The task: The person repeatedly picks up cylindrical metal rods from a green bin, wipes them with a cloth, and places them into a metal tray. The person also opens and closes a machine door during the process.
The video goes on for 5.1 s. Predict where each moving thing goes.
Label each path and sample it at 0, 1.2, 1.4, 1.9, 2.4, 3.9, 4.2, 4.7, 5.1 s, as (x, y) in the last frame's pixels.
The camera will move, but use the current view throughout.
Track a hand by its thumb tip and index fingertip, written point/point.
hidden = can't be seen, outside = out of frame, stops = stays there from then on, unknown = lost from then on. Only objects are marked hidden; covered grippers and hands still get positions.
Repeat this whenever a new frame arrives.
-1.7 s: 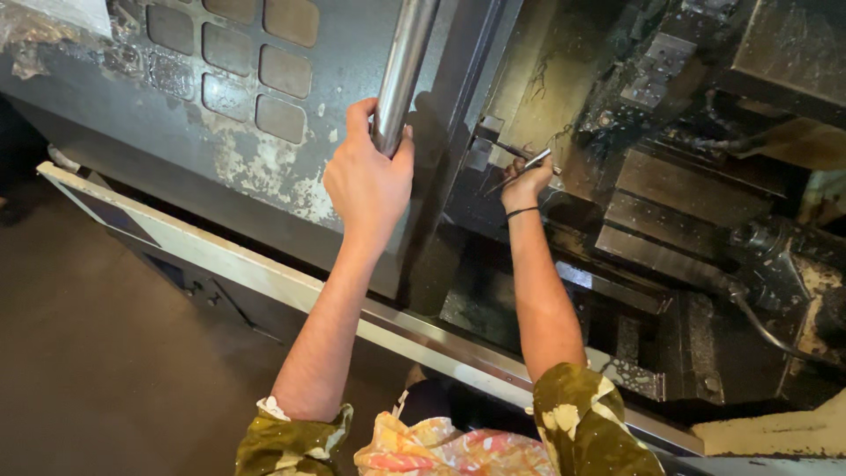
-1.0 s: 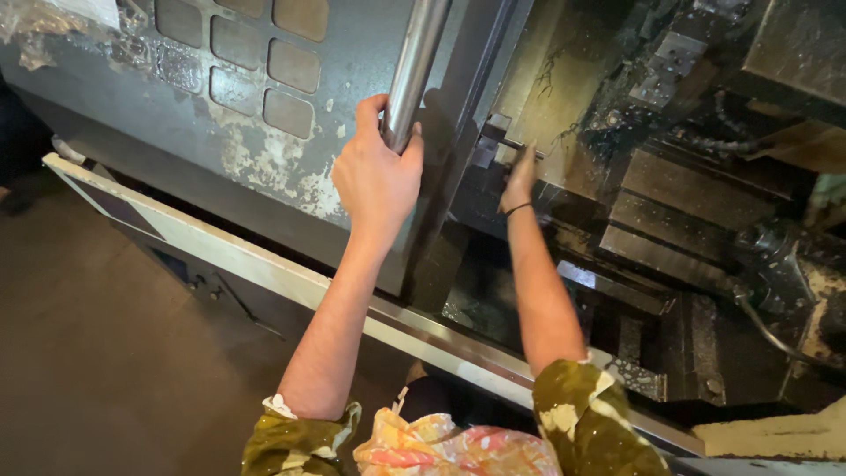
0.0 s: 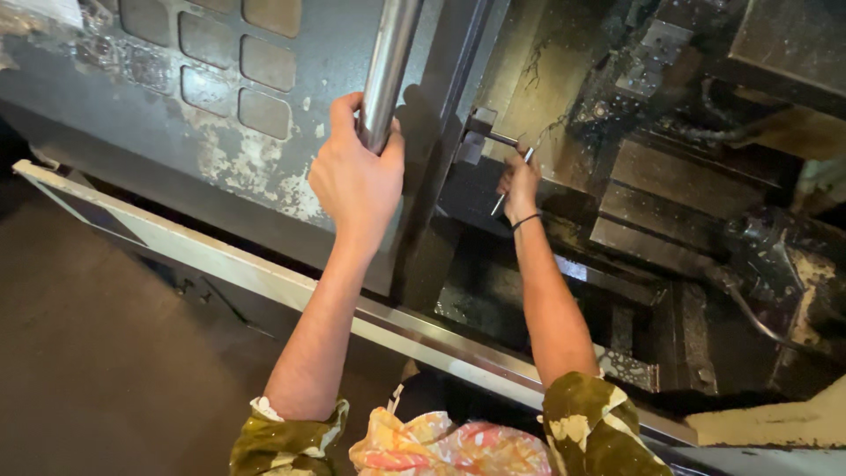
grey sliding machine door: (234, 135) (225, 122) (250, 114) (408, 174) (491, 199) (514, 224) stops
machined steel rod: (512, 182) (610, 263) (767, 380) outside outside outside outside outside outside
left hand: (395, 122)/(362, 100) (356, 118)/(341, 119) (381, 129)/(364, 128) (660, 247)/(626, 235) outside outside outside outside outside
right hand: (510, 159)/(515, 145) (600, 263)/(598, 252) (754, 368)/(760, 351) outside outside outside outside outside outside

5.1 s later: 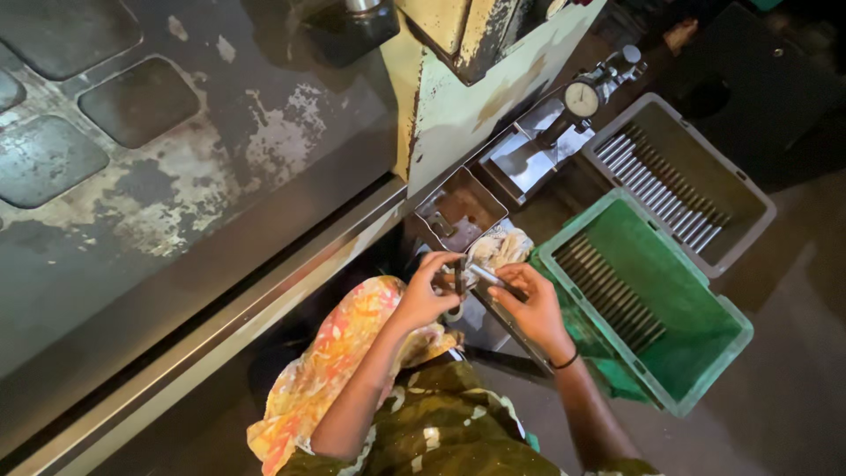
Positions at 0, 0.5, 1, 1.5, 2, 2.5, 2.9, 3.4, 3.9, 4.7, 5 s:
machined steel rod: (494, 280) (474, 298) (473, 302) (473, 307) (489, 312) (515, 298) (512, 299) (524, 304) (522, 294) (516, 290) (512, 287)
dark round ring gauge: (456, 278) (457, 302) (458, 307) (466, 305) (477, 304) (508, 287) (508, 288) (486, 254) (466, 209) hidden hidden
flat square metal gauge: (440, 223) (440, 223) (440, 223) (440, 223) (440, 223) (440, 223) (440, 223) (440, 223) (444, 216) (449, 205) (458, 209)
left hand: (461, 298)/(464, 260) (466, 324)/(472, 279) (470, 329)/(477, 283) (470, 335)/(483, 289) (478, 328)/(500, 293) (496, 308)/(529, 280) (497, 313)/(528, 283) (486, 277)/(499, 238) (467, 208)/(474, 198) (453, 220)/(456, 215) (452, 210)/(452, 208)
right hand: (493, 290)/(497, 275) (482, 304)/(478, 293) (488, 313)/(483, 301) (488, 315)/(487, 315) (486, 325)/(486, 330) (507, 308)/(511, 323) (506, 309)/(513, 325) (508, 312)/(525, 330) (515, 302)/(520, 322) (511, 299)/(513, 319) (509, 297)/(508, 307)

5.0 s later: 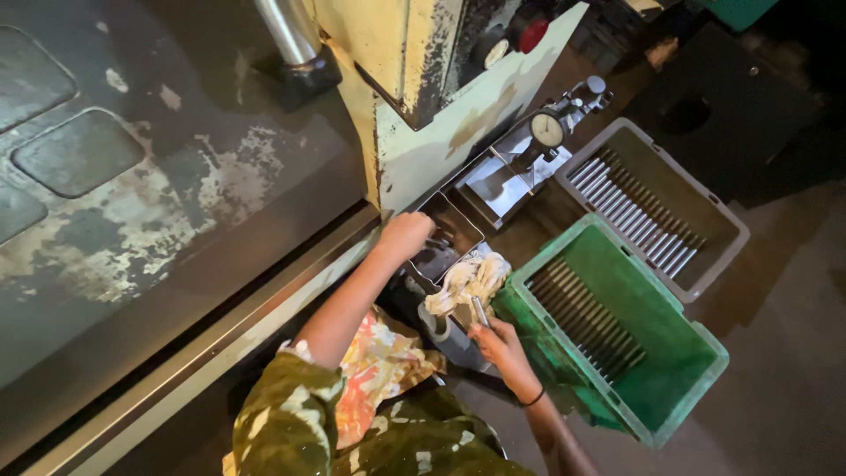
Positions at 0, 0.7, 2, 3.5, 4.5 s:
machined steel rod: (481, 315) (426, 313) (461, 308) (500, 199) (511, 188)
flat square metal gauge: (428, 235) (411, 311) (431, 265) (420, 252) (429, 238)
left hand: (423, 236)/(423, 234) (404, 285)/(418, 297) (425, 261)/(425, 258) (432, 264)/(430, 246) (432, 253)/(436, 231)
right hand: (478, 325)/(477, 335) (433, 325)/(435, 311) (459, 317)/(459, 328) (491, 200)/(509, 187) (503, 187)/(523, 174)

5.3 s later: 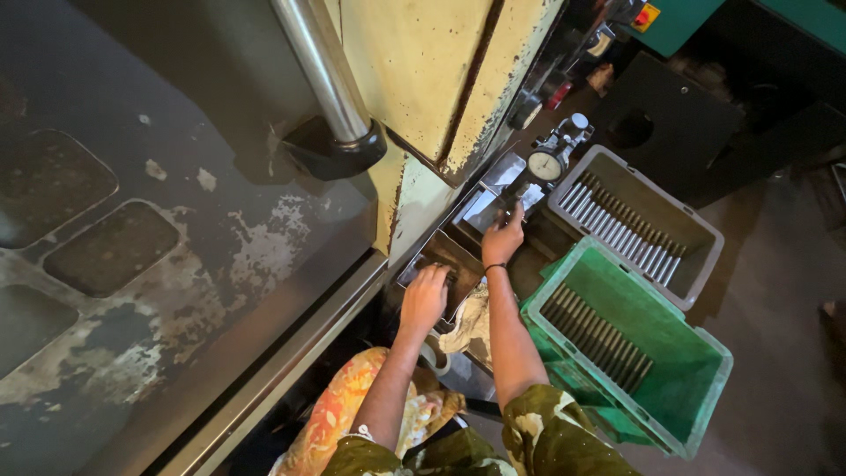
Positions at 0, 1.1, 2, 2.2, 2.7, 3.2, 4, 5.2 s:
machined steel rod: (506, 214) (509, 214) (630, 295) (584, 310) (555, 303) hidden hidden hidden
left hand: (444, 285)/(447, 266) (445, 286)/(447, 268) (505, 309)/(503, 292) (526, 319)/(524, 300) (513, 311)/(511, 295) (501, 319)/(497, 304) (532, 337)/(531, 324) (529, 334)/(527, 323)
right hand: (503, 211)/(518, 200) (503, 214)/(516, 203) (609, 298)/(615, 283) (595, 313)/(586, 299) (569, 309)/(566, 306) (595, 289)/(593, 280) (564, 304)/(565, 294) (552, 308)/(573, 289)

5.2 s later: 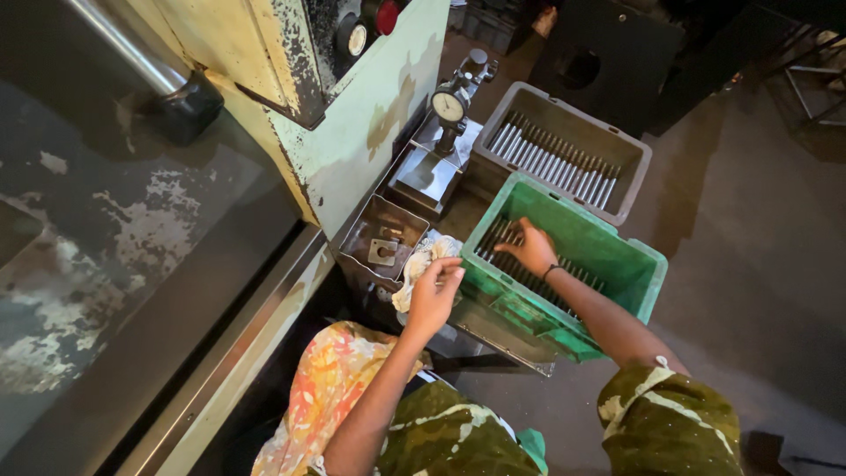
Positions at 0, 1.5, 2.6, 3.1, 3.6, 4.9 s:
orange and pink patterned cloth: (334, 386) (312, 447) (261, 445) (265, 416) (263, 414) (216, 461)
left hand: (460, 273)/(460, 264) (269, 393)/(267, 384) (217, 431)/(206, 412) (274, 388)/(264, 375) (229, 411)/(257, 391) outside
right hand: (495, 249)/(515, 228) (343, 385)/(332, 376) (277, 371)/(257, 360) (282, 403)/(268, 376) (272, 405)/(249, 394) (319, 330)/(318, 311)

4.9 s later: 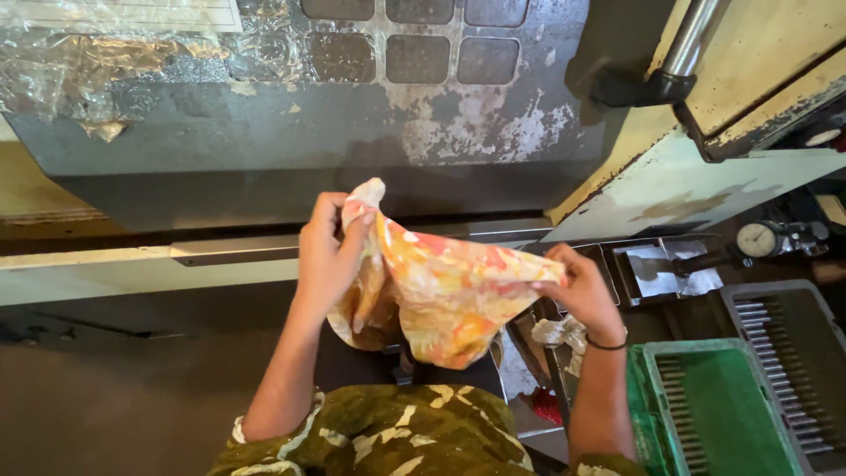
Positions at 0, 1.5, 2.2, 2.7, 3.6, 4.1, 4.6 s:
orange and pink patterned cloth: (443, 291) (464, 292) (428, 332) (397, 333) (408, 333) stops
left hand: (368, 217)/(356, 213) (320, 270)/(323, 250) (314, 247)/(310, 227) (402, 320)/(396, 302) (447, 294)/(448, 294) (504, 277)/(508, 275) (569, 303)/(577, 290)
right hand: (532, 288)/(544, 277) (648, 271)/(629, 268) (631, 269)/(654, 269) (464, 327)/(470, 311) (466, 312)/(459, 314) (494, 318)/(497, 312) (585, 325)/(585, 320)

